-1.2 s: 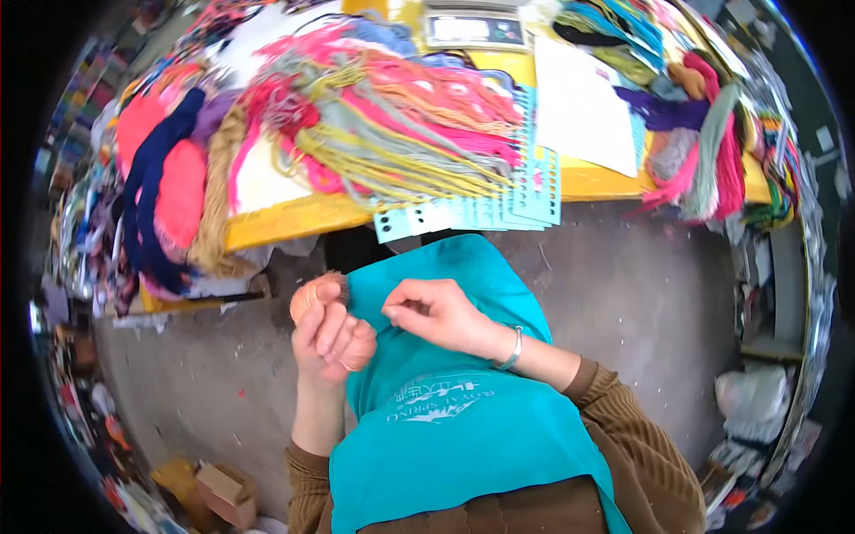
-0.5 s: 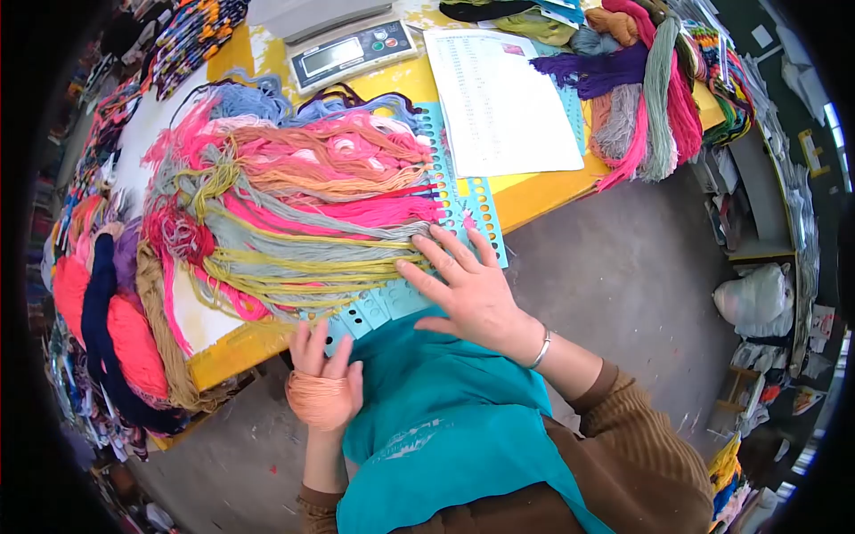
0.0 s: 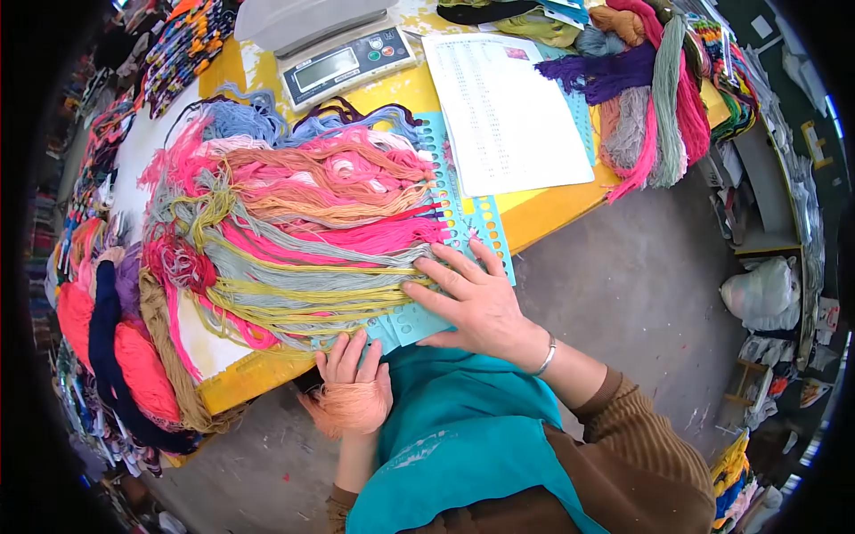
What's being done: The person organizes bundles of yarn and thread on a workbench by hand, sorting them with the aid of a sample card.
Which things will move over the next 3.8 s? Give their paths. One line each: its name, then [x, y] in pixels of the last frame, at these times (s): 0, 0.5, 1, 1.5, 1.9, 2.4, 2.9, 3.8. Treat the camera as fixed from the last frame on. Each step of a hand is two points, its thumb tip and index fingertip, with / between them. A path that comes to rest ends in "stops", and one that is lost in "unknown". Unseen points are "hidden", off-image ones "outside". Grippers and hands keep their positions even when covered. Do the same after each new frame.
peach yarn skein: [345, 407] [345, 409] [347, 414] [348, 413] [348, 412] [331, 430] [272, 485] [329, 453]
left hand: [380, 367]/[377, 343] [380, 366]/[375, 344] [378, 364]/[376, 344] [377, 366]/[376, 344] [377, 365]/[376, 343] [356, 391]/[343, 364] [225, 483]/[226, 449] [359, 441]/[343, 404]
right hand: [435, 342]/[413, 289] [432, 340]/[415, 289] [434, 340]/[415, 291] [434, 339]/[416, 293] [433, 340]/[414, 292] [433, 340]/[414, 291] [435, 339]/[416, 292] [408, 396]/[396, 365]

